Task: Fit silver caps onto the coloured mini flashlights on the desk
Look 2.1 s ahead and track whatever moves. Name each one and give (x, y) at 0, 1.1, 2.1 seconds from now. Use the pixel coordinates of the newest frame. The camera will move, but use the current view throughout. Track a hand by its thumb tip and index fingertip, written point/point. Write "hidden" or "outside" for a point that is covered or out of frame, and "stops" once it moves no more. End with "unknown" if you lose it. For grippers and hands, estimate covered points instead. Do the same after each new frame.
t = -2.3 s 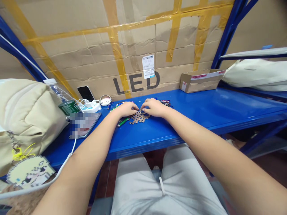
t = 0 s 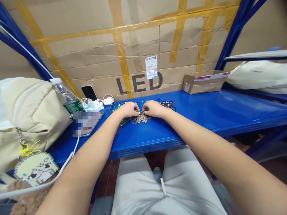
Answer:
left hand: (137, 114)/(139, 114) (134, 114)/(136, 115) (128, 113)/(130, 114)
right hand: (145, 112)/(143, 112) (145, 114)/(141, 114) (152, 113)/(151, 113)

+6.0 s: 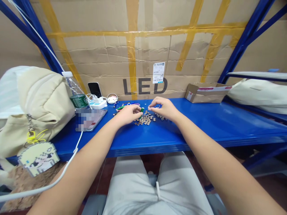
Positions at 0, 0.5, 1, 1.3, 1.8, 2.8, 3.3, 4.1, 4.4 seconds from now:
green mini flashlight: (141, 110) (143, 111) (141, 109) (141, 109) (144, 113) (143, 113) (142, 109) (130, 100) (139, 108)
left hand: (143, 114)/(142, 113) (145, 114)/(145, 114) (143, 113)/(142, 111) (142, 113)/(142, 111) (145, 116)/(146, 115) (144, 116)/(144, 114) (143, 113)/(143, 111) (131, 104)/(132, 102) (140, 111)/(141, 109)
right hand: (149, 108)/(149, 108) (148, 110)/(145, 111) (155, 119)/(153, 118) (156, 120)/(153, 120) (148, 111)/(146, 110) (149, 111)/(148, 110) (149, 109)/(147, 106) (158, 113)/(160, 114) (154, 110)/(154, 111)

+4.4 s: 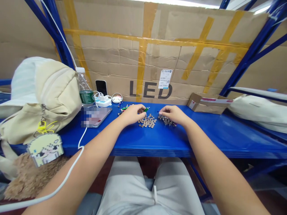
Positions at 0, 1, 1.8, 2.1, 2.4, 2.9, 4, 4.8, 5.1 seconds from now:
green mini flashlight: (145, 110) (151, 112) (152, 111) (152, 112) (153, 112) (155, 111) stops
left hand: (146, 113)/(147, 111) (151, 114)/(151, 113) (152, 113)/(154, 111) (152, 115)/(154, 113) (151, 114)/(153, 112) (151, 113)/(154, 112) (150, 113)/(152, 110) (132, 116)/(130, 116) (134, 112)/(133, 113)
right hand: (159, 114)/(159, 114) (154, 111)/(155, 108) (154, 111)/(152, 109) (155, 113)/(154, 113) (154, 112)/(156, 115) (155, 108)/(157, 115) (156, 110)/(160, 116) (159, 109)/(160, 113) (156, 117)/(154, 117)

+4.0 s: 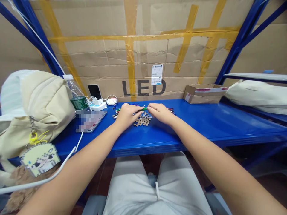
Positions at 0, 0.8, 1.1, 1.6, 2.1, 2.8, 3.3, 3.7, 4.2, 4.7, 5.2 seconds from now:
green and silver mini flashlight: hidden hidden (128, 111) (132, 113) (142, 117) (142, 117) (141, 119) (141, 118) (141, 117) stops
left hand: (143, 112)/(145, 109) (127, 117)/(125, 116) (128, 113)/(128, 113) (134, 113)/(135, 111) (144, 119)/(145, 117) (143, 118)/(144, 116) (143, 118)/(144, 117) (143, 117)/(143, 115) stops
right hand: (148, 108)/(152, 113) (153, 107)/(155, 110) (150, 115)/(149, 115) (151, 120)/(149, 119) (146, 114)/(145, 112) (152, 118)/(151, 118) (145, 114)/(144, 113) (149, 116)/(150, 114) (145, 111)/(145, 110) (156, 112)/(155, 111) (153, 114)/(154, 115)

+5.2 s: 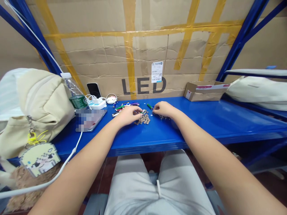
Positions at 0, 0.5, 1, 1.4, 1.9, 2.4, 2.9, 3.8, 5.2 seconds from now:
green and silver mini flashlight: (141, 113) (142, 111) (142, 110) (146, 107) (143, 107) (143, 106) (145, 105) (144, 106) hidden
left hand: (141, 115)/(143, 113) (142, 114)/(143, 112) (142, 113)/(143, 112) (142, 108)/(142, 111) (142, 109)/(143, 108) (142, 109)/(143, 107) (143, 106)/(143, 105) (145, 109)/(146, 105) (135, 107)/(135, 106)
right hand: (154, 112)/(154, 113) (146, 109)/(146, 109) (147, 109)/(148, 111) (148, 107)/(152, 109) (147, 105)/(147, 108) (147, 104)/(150, 109) (148, 102)/(149, 108) (147, 100)/(150, 111) (150, 116)/(148, 115)

